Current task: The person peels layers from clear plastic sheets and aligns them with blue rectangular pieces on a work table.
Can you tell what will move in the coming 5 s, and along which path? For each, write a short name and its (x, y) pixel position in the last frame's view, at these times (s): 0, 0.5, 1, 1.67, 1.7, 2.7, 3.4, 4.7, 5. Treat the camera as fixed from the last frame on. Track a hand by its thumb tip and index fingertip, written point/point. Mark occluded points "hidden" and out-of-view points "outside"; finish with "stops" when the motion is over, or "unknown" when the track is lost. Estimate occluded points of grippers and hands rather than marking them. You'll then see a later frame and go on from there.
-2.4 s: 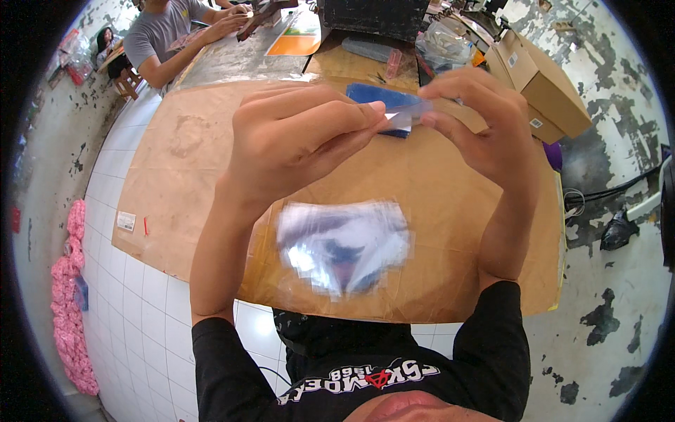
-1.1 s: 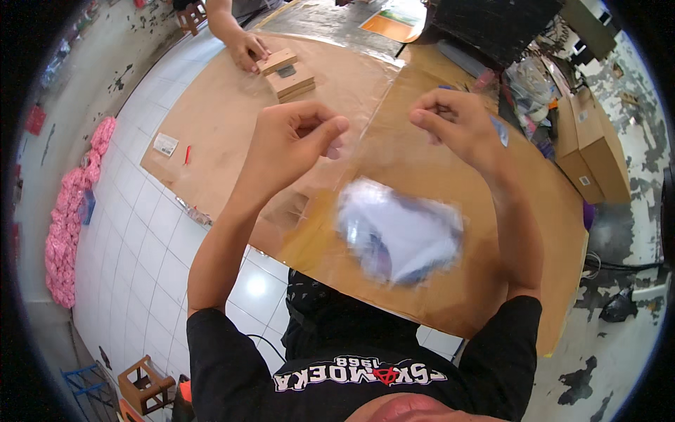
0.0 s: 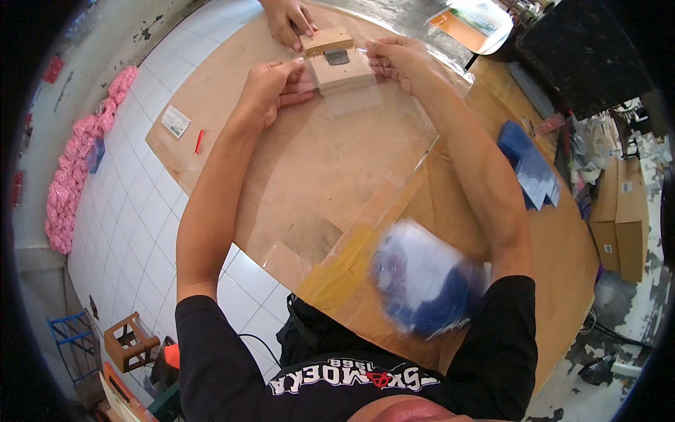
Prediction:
left hand: (305, 59)/(303, 68) (306, 62)/(299, 60) (303, 64)/(295, 61) (300, 63)/(295, 60) (300, 64)/(294, 60) (260, 53)/(252, 51) (261, 49)/(259, 47) (460, 164)/(465, 159) (461, 165)/(465, 160)
right hand: (367, 45)/(373, 44) (372, 47)/(378, 42) (374, 44)/(375, 43) (377, 43)/(377, 44) (377, 43)/(377, 44) (421, 14)/(417, 13) (452, 242)/(449, 206) (526, 188)/(528, 179) (527, 192)/(529, 183)

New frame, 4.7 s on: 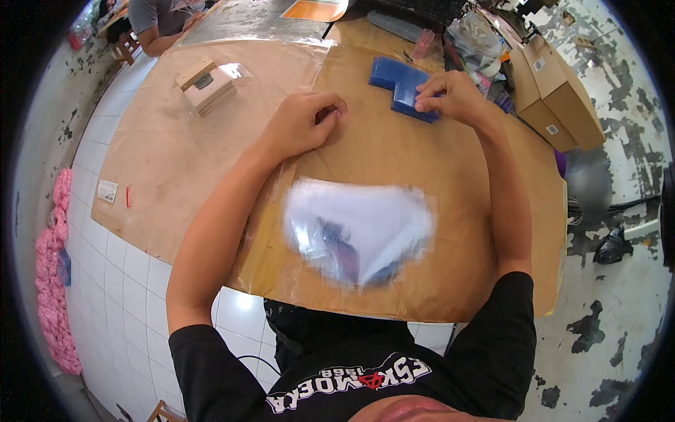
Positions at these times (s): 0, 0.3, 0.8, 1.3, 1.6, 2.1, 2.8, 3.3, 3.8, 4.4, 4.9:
clear plastic sheet: hidden hidden hidden (413, 92) (413, 87) (422, 78) (425, 73) (430, 73) (481, 70) (381, 224) hidden
left hand: (335, 115)/(338, 109) (336, 115)/(339, 110) (336, 118)/(338, 113) (336, 118)/(339, 112) (335, 118)/(340, 112) (336, 118)/(340, 113) (334, 119)/(339, 114) (418, 120)/(419, 92) (396, 110)/(396, 85) (342, 123)/(342, 113) (344, 130)/(344, 119)
right hand: (421, 108)/(420, 99) (423, 111)/(422, 102) (426, 110)/(425, 102) (424, 105)/(426, 101) (430, 84)/(433, 80) (454, 70)/(446, 73) (454, 67)/(442, 70) (450, 65)/(441, 65) (514, 47)/(493, 33) (388, 233)/(381, 226) (386, 245)/(384, 222)

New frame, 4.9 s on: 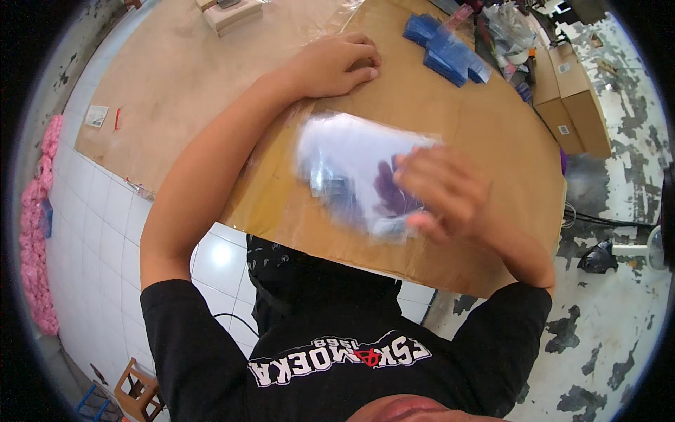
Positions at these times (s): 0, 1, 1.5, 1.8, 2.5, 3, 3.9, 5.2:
right hand: (410, 192)/(412, 166) (442, 76)/(435, 45) (414, 39)/(415, 5) (410, 41)/(403, 10) (430, 19)/(433, 9) (477, 72)/(490, 62) (390, 163)/(389, 122) (388, 162)/(395, 129)

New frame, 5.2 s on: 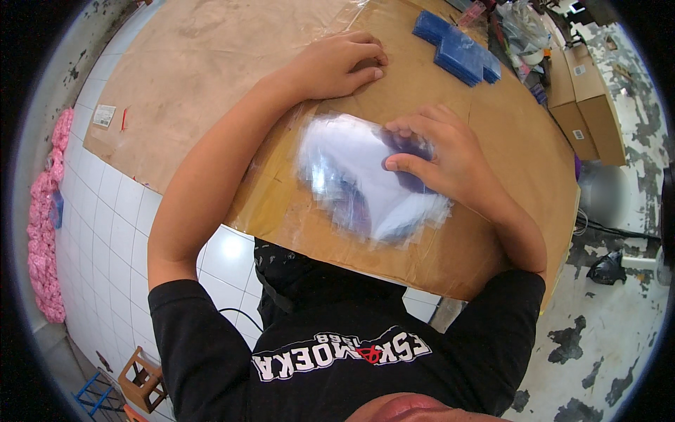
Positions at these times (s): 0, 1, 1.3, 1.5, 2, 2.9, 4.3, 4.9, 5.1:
clear plastic sheet: hidden (380, 157) (377, 156) (381, 156) (352, 168) (371, 173) (333, 150) (262, 60) (258, 69)
left hand: (377, 72)/(381, 61) outside/(229, 421) outside outside (330, 247)/(330, 224) (343, 179)/(324, 117) (242, 122)/(248, 110) (200, 45)/(197, 64) (202, 58)/(198, 73)
right hand: (391, 167)/(399, 133) (386, 163)/(388, 130) (388, 158)/(393, 128) (383, 159)/(388, 129) (388, 154)/(397, 141) (414, 128)/(407, 129) (409, 116)/(400, 113) (306, 20)/(318, 41) (297, 30)/(310, 46)

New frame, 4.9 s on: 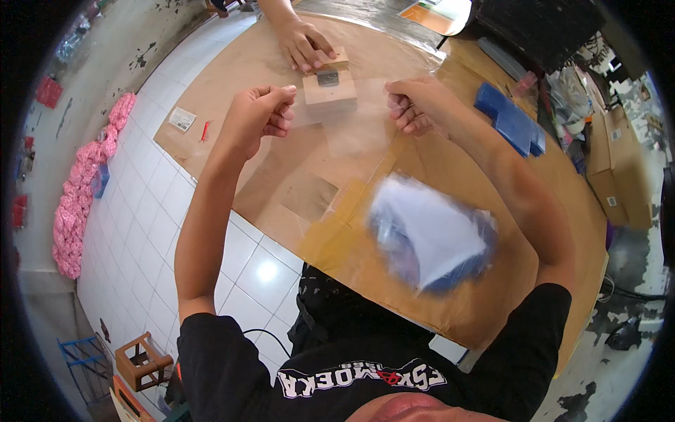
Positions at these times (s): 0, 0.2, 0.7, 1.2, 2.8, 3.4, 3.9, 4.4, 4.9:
clear plastic sheet: (346, 114) (337, 118) (333, 102) (333, 100) stops
left hand: (294, 88)/(289, 104) (292, 98)/(286, 111) (293, 86)/(291, 97) (295, 86)/(288, 82) (293, 87)/(284, 82) (288, 83)/(282, 80) (242, 74)/(238, 70) (252, 65)/(256, 68) (399, 246)/(397, 232)
right hand: (387, 85)/(396, 106) (378, 91)/(388, 108) (375, 79)/(381, 97) (375, 81)/(374, 79) (375, 80)/(377, 77) (379, 77)/(377, 76) (436, 26)/(430, 22) (480, 166)/(475, 160) (453, 247)/(465, 196)

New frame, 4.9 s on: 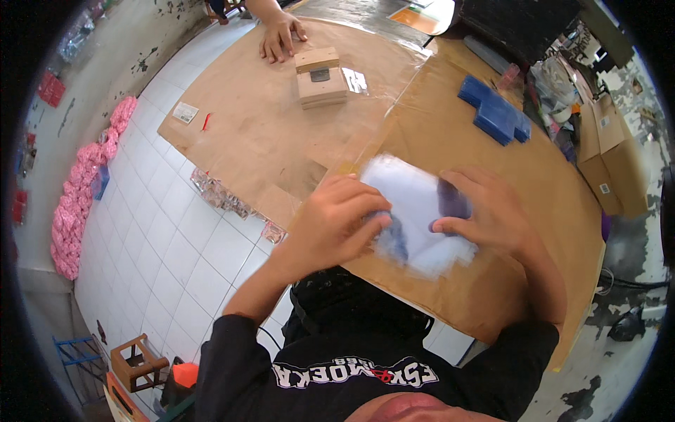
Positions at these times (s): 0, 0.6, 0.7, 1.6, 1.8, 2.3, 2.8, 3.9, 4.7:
clear plastic sheet: (411, 206) (422, 196) (421, 189) (428, 195) (432, 195) (433, 198) (434, 198) (435, 196) (441, 200)
left hand: (385, 219)/(383, 205) (393, 226)/(390, 185) (393, 218)/(382, 171) (389, 210)/(383, 174) (388, 210)/(384, 178) (387, 214)/(385, 186) (389, 213)/(387, 186) (389, 216)/(387, 191) (384, 226)/(383, 202)
right hand: (441, 224)/(450, 175) (454, 194)/(457, 183) (461, 187)/(461, 180) (477, 188)/(477, 186) (484, 177)/(480, 181) (488, 179)/(482, 181) (492, 177)/(484, 180) (492, 179)/(485, 182) (502, 184)/(495, 188)

